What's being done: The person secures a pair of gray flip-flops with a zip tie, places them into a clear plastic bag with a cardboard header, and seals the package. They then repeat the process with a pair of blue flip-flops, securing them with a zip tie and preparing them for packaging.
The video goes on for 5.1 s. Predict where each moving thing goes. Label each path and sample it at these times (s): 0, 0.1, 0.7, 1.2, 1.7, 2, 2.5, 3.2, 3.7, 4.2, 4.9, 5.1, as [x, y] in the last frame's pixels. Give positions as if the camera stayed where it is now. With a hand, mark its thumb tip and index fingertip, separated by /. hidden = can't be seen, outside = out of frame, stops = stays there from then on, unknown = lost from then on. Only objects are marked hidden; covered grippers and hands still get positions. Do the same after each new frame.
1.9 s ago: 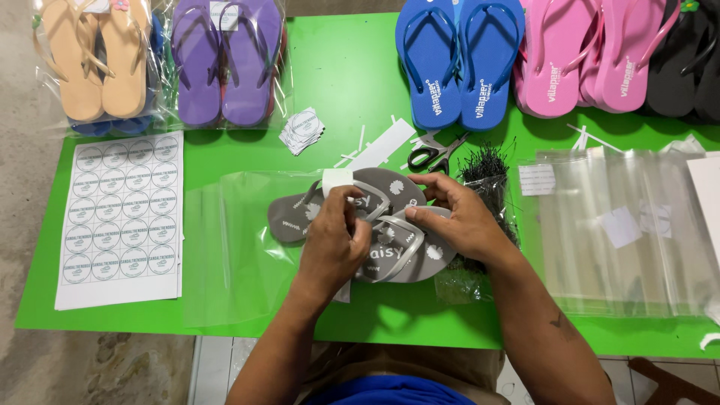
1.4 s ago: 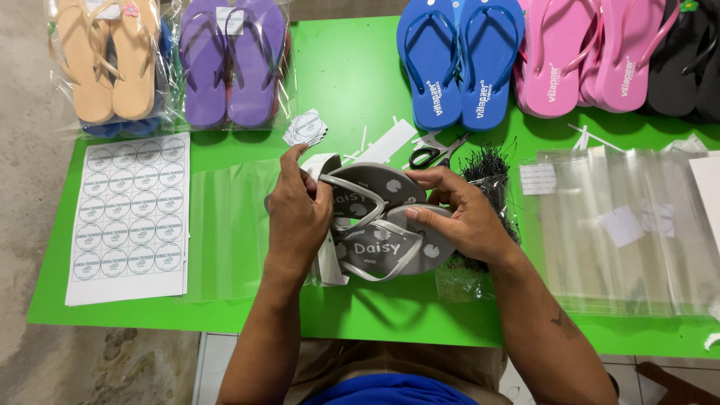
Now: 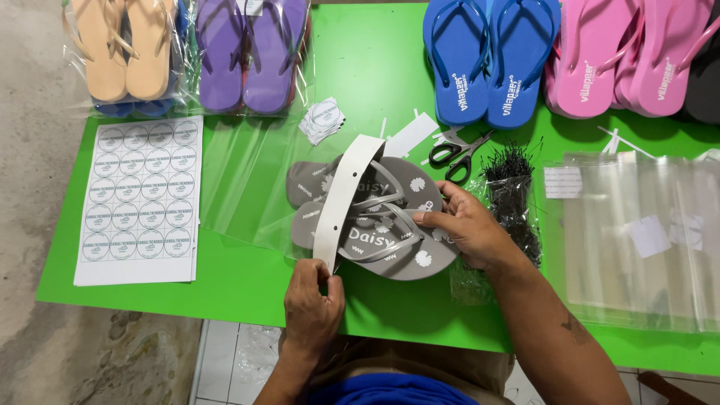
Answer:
pair of gray Daisy flip-flops: [372, 216] [373, 216] [367, 208] [362, 209] [368, 217] [366, 222] [342, 220] [353, 204] [339, 241] [346, 232] [337, 218] [334, 223]
clear plastic bag with white header: [287, 191] [288, 191] [290, 186] [296, 198] [288, 203] [287, 203] [318, 205] [346, 210] [356, 239] [358, 235] [345, 222] [344, 228]
left hand: [332, 275]/[323, 272] [332, 275]/[326, 274] [332, 251]/[321, 253] [368, 273]/[352, 275] [375, 180]/[347, 168] [375, 174]/[360, 168] [426, 222]/[416, 216] [401, 305]/[391, 298] [306, 215]/[259, 198] [264, 168]/[282, 170] [272, 171]/[268, 158] [272, 170]/[268, 157]
right hand: [419, 215]/[416, 192] [419, 215]/[417, 191] [410, 214]/[412, 190] [403, 216]/[411, 193] [399, 223]/[406, 195] [396, 225]/[401, 194] [401, 237]/[398, 209] [401, 213]/[404, 214] [384, 232]/[383, 214] [405, 206]/[407, 202] [398, 245]/[418, 248] [398, 248]/[401, 250]

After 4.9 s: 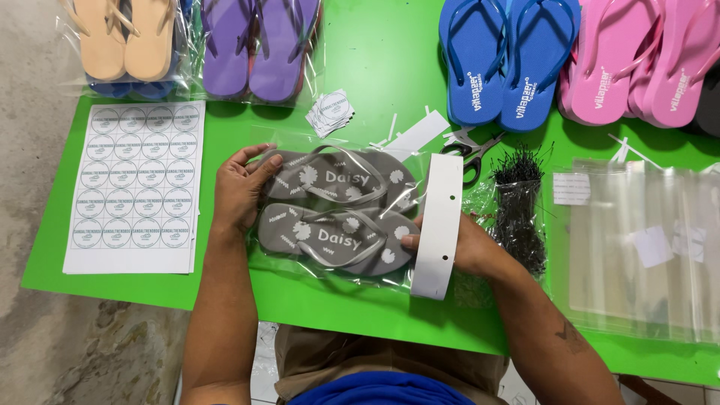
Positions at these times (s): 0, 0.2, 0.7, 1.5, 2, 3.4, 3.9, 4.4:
clear plastic bag with white header: [351, 216] [349, 222] [350, 224] [345, 223] [339, 224] [346, 223] [350, 219] [342, 225]
left hand: [277, 159]/[272, 146] [277, 159]/[272, 145] [283, 156]/[257, 138] [236, 215]/[228, 226] [454, 315]/[432, 304] [296, 168]/[268, 158] [267, 134]/[260, 143] [231, 222]/[229, 245]
right hand: [405, 241]/[424, 245] [404, 245]/[407, 247] [394, 242]/[416, 248] [405, 238]/[415, 243] [425, 248]/[420, 202] [460, 191]/[441, 193] [446, 167]/[447, 180] [444, 265]/[446, 262]

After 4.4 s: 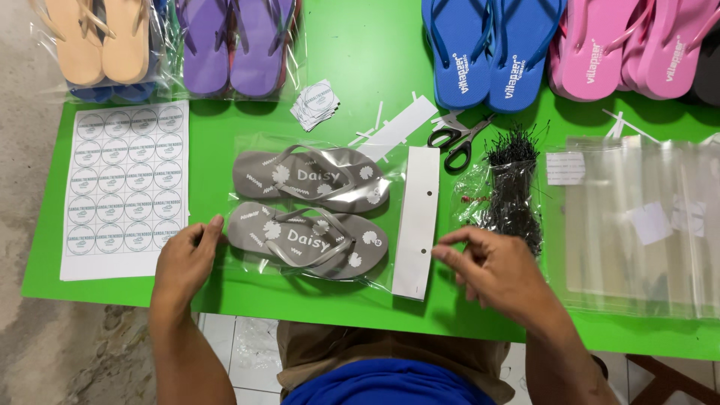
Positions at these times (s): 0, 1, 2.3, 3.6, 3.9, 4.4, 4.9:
small white label with round logo: hidden hidden hidden [332, 98] [338, 95] [391, 208] [392, 209]
left hand: [219, 219]/[220, 242] [222, 199]/[209, 201] [336, 113]/[330, 74] [334, 116]/[328, 86] [336, 88]/[331, 86] [388, 207]/[376, 199] [382, 225]/[373, 220]
right hand: [435, 251]/[438, 248] [430, 294]/[436, 297] [430, 299]/[436, 302] [429, 297]/[434, 303] [431, 297]/[437, 301] [455, 243]/[465, 224] [416, 204]/[417, 165]

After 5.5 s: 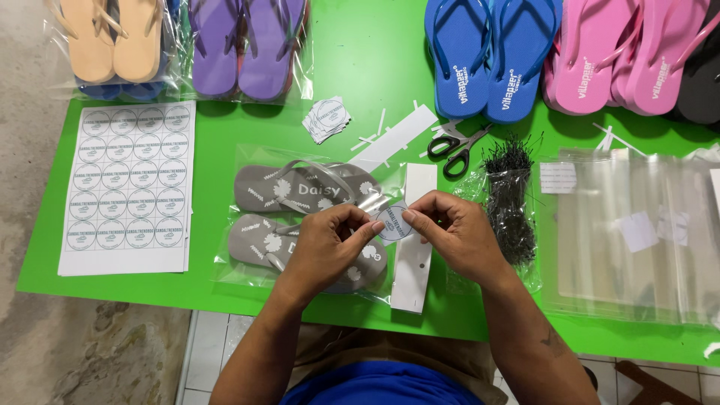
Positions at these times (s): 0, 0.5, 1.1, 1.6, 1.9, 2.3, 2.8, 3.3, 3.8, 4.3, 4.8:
pair of gray Daisy flip-flops: [307, 223] [307, 223] [307, 223] [307, 223] [307, 223] [307, 223] [307, 223] [307, 223] [318, 221] [310, 241] [359, 245]
clear plastic bag with white header: [327, 227] [327, 227] [327, 227] [327, 227] [327, 227] [327, 227] [332, 226] [332, 225] [336, 225] [322, 229] [355, 237]
small white label with round logo: [394, 223] [453, 188] [457, 221] [380, 222] [366, 221] [363, 221] [363, 221] [363, 221] [367, 219] [338, 197] [350, 190]
left hand: [380, 225]/[374, 228] [244, 208]/[245, 186] [265, 228]/[242, 198] [257, 229]/[241, 201] [256, 230]/[243, 203] [260, 231]/[249, 202] [271, 229]/[248, 197] [265, 216]/[222, 187] [250, 171]/[241, 176] [223, 261]/[220, 268] [290, 334]/[283, 345]
right hand: [406, 217]/[406, 219] [468, 189]/[471, 195] [469, 217]/[470, 226] [401, 226]/[400, 229] [380, 223]/[389, 227] [405, 213]/[402, 217] [417, 205]/[424, 222] [412, 200]/[432, 210] [418, 197]/[436, 199] [437, 183]/[453, 178] [445, 179]/[454, 178]

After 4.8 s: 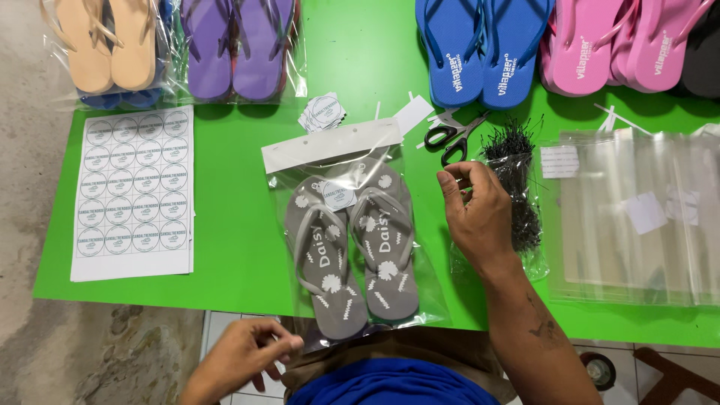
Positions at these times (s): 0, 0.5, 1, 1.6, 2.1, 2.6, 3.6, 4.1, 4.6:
pair of gray Daisy flip-flops: [352, 247] [352, 247] [352, 247] [352, 247] [352, 247] [352, 247] [352, 247] [352, 247] [368, 236]
clear plastic bag with white header: [350, 234] [350, 234] [342, 230] [348, 231] [349, 229] [360, 227] [365, 226] stops
small white label with round logo: [339, 195] [339, 195] [339, 195] [339, 195] [339, 195] [339, 195] [339, 195] [339, 195] [368, 182]
left hand: [295, 332]/[289, 343] [279, 174]/[284, 181] [281, 138]/[284, 155] [283, 138]/[282, 156] [276, 136]/[278, 148] [315, 114]/[296, 123] [427, 123]/[413, 123] [332, 83]/[306, 67] [324, 138]/[315, 151]
right hand: [440, 172]/[449, 171] [427, 180]/[437, 180] [391, 302]/[395, 317] [298, 335]/[284, 351] [323, 362]/[315, 369] [450, 335]/[434, 333] [438, 330]/[429, 334] [470, 318]/[460, 346] [434, 142]/[460, 122]

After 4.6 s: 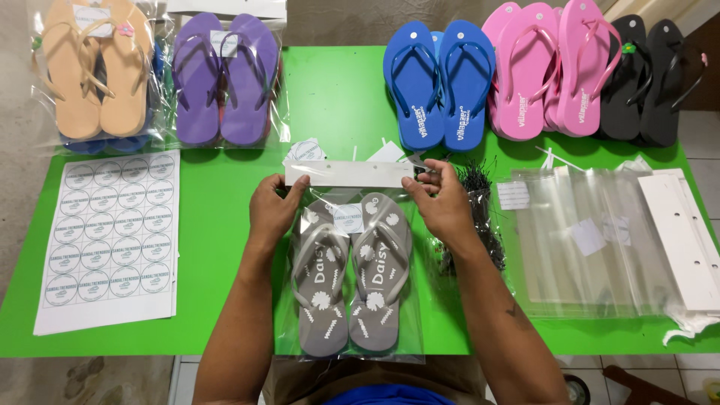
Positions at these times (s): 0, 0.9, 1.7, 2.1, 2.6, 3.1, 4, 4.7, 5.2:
pair of gray Daisy flip-flops: [350, 270] [354, 278] [350, 280] [352, 275] [354, 266] [357, 255] [355, 286] [373, 227] [376, 226]
clear plastic bag with white header: [350, 260] [347, 264] [342, 264] [345, 261] [349, 254] [349, 242] [352, 273] [380, 217] [385, 216]
small white label with round logo: [348, 218] [352, 225] [353, 227] [352, 222] [351, 214] [347, 206] [358, 232] [395, 185] [401, 182]
left hand: [305, 179]/[296, 192] [302, 180]/[312, 183] [302, 181]/[314, 183] [298, 177]/[310, 180] [294, 173]/[307, 179] [282, 171]/[294, 173] [312, 183]/[321, 186] [306, 213]/[308, 225] [317, 260]/[315, 243]
right hand: [406, 181]/[427, 163] [408, 176]/[406, 185] [403, 131]/[402, 145] [419, 174]/[447, 146] [405, 195]/[399, 190] [406, 247]/[395, 242] [417, 183]/[403, 186] [478, 170]/[470, 166] [485, 173]/[478, 168]

